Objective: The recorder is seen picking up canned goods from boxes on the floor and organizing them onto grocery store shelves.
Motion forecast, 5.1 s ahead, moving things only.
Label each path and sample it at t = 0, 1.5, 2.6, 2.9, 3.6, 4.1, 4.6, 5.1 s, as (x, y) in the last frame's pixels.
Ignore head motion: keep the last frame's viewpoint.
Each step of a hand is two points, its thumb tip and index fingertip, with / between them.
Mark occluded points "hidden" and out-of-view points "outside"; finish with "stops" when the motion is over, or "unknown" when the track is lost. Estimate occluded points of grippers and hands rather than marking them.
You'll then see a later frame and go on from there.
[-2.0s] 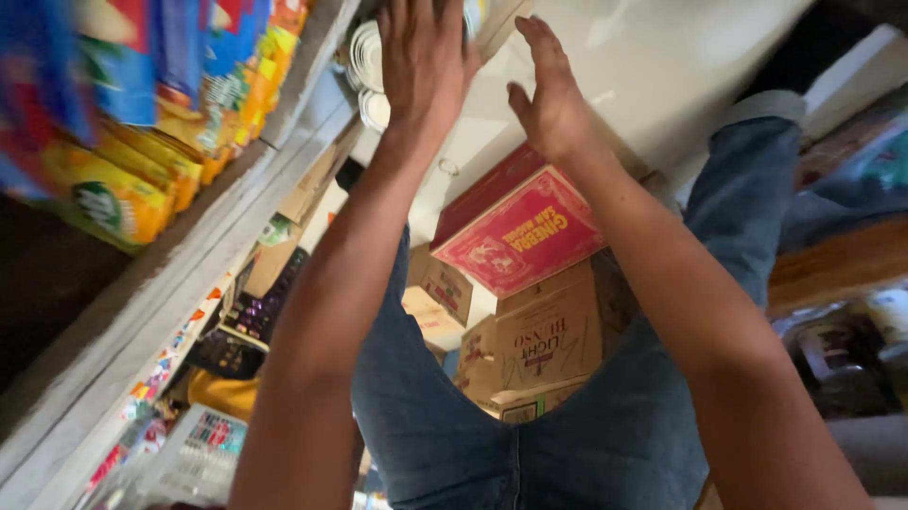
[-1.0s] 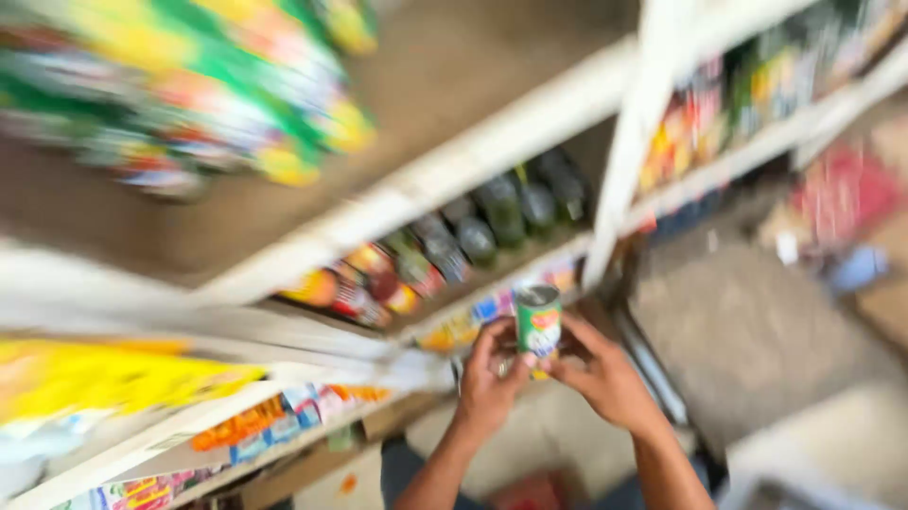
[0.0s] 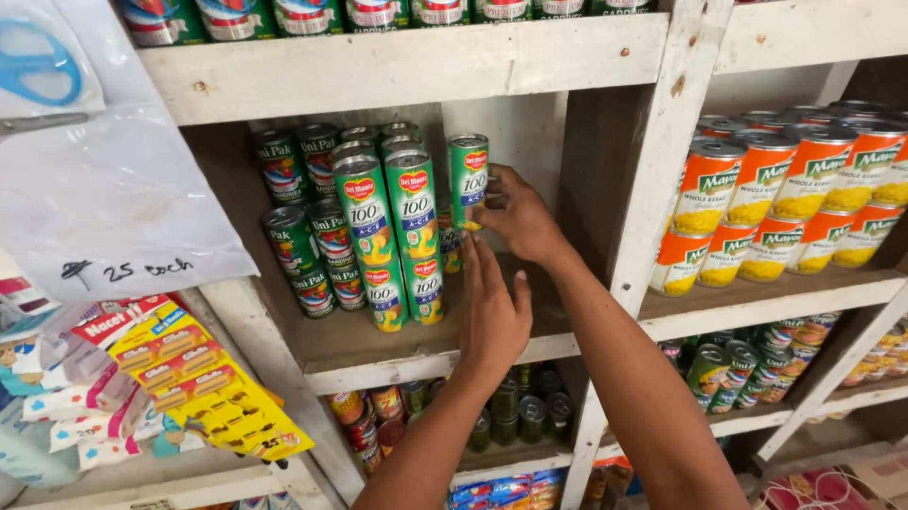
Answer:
tall green Del Monte juice can: (470, 180) (442, 162) (454, 164) stops
left hand: (520, 274)/(476, 235) (525, 282)/(484, 244) (531, 345)/(533, 323) outside outside outside outside outside
right hand: (470, 213)/(476, 172) (442, 208)/(449, 174) (588, 384)/(586, 358) outside outside outside outside outside

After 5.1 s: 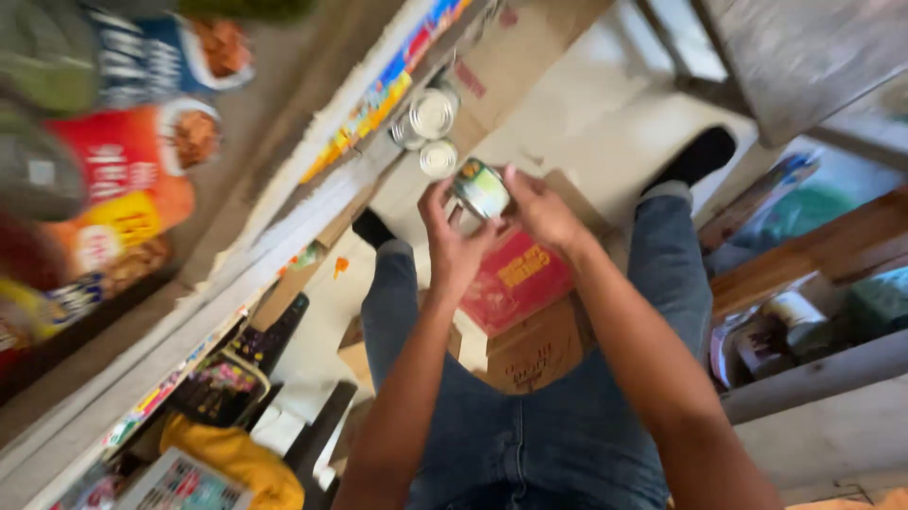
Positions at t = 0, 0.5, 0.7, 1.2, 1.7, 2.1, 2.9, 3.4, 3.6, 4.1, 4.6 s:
short dark green Del Monte can: (480, 191) (476, 208) (488, 228) (466, 264) (422, 307) (388, 407) hidden hidden hidden hidden hidden
left hand: (495, 218)/(449, 177) (483, 228)/(446, 183) (490, 250)/(450, 201) (432, 282)/(429, 248) (341, 343)/(380, 264) (256, 468)/(344, 368) unknown
right hand: (507, 169)/(482, 172) (504, 201)/(494, 178) (503, 231)/(493, 192) (498, 286)/(482, 217) (475, 347)/(420, 259) (503, 453)/(442, 341) unknown

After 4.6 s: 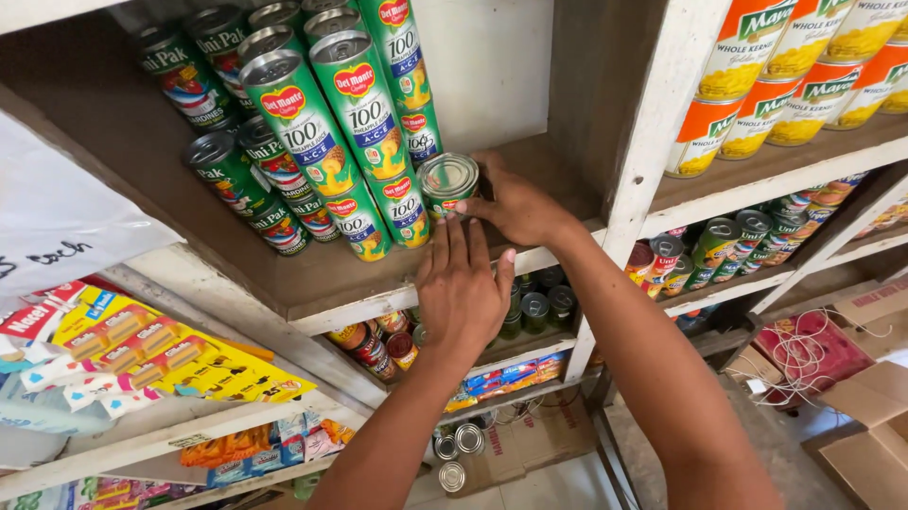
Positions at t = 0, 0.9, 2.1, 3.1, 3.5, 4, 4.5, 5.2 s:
short dark green Del Monte can: (451, 476) (451, 476) (451, 476) (460, 494) (476, 502) (475, 494) (469, 491) (486, 444)
left hand: (508, 250)/(471, 221) (519, 264)/(481, 231) (473, 509)/outside (452, 496)/(444, 496) (458, 499)/outside (460, 477)/(474, 492) (451, 479)/(463, 487) (468, 457)/(469, 444)
right hand: (459, 207)/(467, 159) (483, 178)/(498, 141) outside/(502, 504) (478, 501)/(475, 485) (480, 508)/(488, 487) (481, 504)/(489, 482) (481, 496)/(487, 465) (493, 452)/(501, 427)

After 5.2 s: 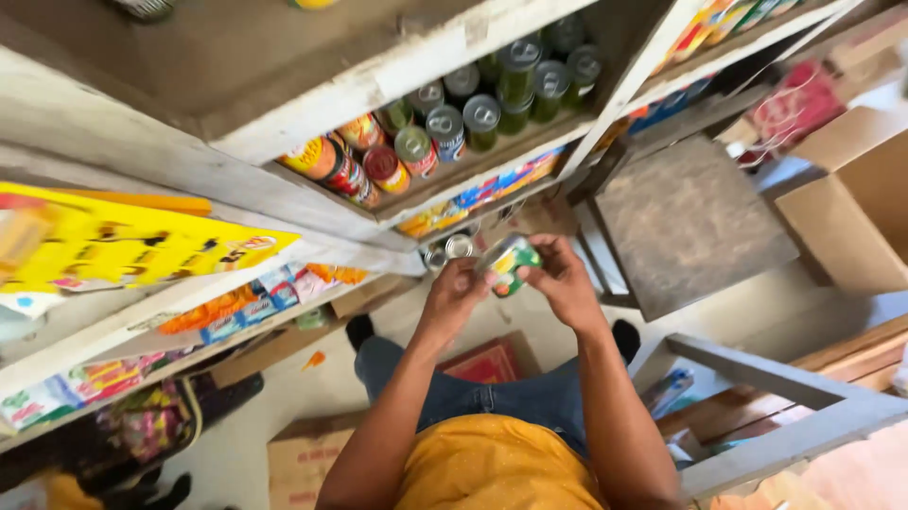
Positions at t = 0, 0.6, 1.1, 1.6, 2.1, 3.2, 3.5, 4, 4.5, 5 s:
short dark green Del Monte can: (509, 264) (492, 257) (476, 239) (506, 160) outside outside outside outside outside outside
left hand: (490, 279)/(486, 265) (481, 277)/(483, 246) (486, 263)/(455, 222) (509, 213)/(463, 152) (573, 33)/outside outside outside outside outside outside
right hand: (521, 271)/(524, 243) (510, 282)/(511, 227) (507, 257)/(508, 221) (536, 188)/(535, 121) outside outside outside outside outside outside

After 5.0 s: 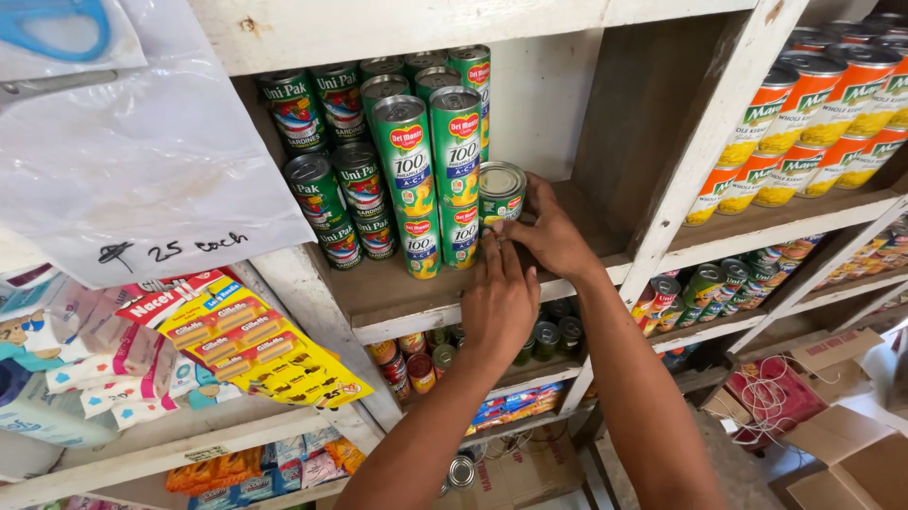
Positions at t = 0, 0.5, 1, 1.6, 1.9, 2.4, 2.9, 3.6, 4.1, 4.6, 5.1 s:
wide light green can: (461, 470) (461, 470) (461, 470) (461, 470) (461, 470) (461, 470) (461, 470) (461, 470) (470, 489) outside outside
left hand: (532, 270)/(502, 237) (532, 271)/(501, 238) (533, 272)/(500, 237) (532, 278)/(505, 245) (538, 290)/(521, 260) outside outside (448, 501)/(441, 474) outside/(453, 483) outside (487, 500)/(493, 492)
right hand: (501, 224)/(517, 176) (500, 224)/(514, 180) (499, 225)/(513, 179) (537, 395)/(535, 387) outside outside outside (470, 503)/(478, 485) (480, 506)/(484, 486) outside (539, 507)/(516, 505)

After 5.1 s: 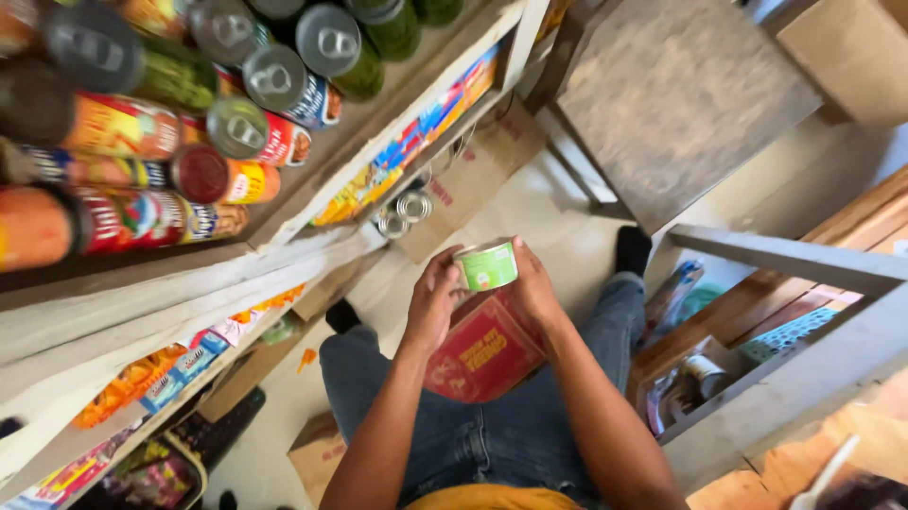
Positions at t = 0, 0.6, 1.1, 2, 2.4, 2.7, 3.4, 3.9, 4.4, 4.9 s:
wide light green can: (487, 265) (469, 279) (467, 278) (446, 281) (414, 232) (309, 135) hidden hidden hidden hidden
left hand: (451, 268)/(455, 249) (432, 286)/(443, 280) (425, 284)/(439, 275) (436, 301)/(417, 267) (419, 274)/(352, 222) (310, 298)/(98, 140) unknown
right hand: (517, 240)/(488, 247) (498, 248)/(475, 262) (494, 259)/(476, 238) (485, 274)/(462, 235) (455, 292)/(441, 173) (418, 260)/outside unknown

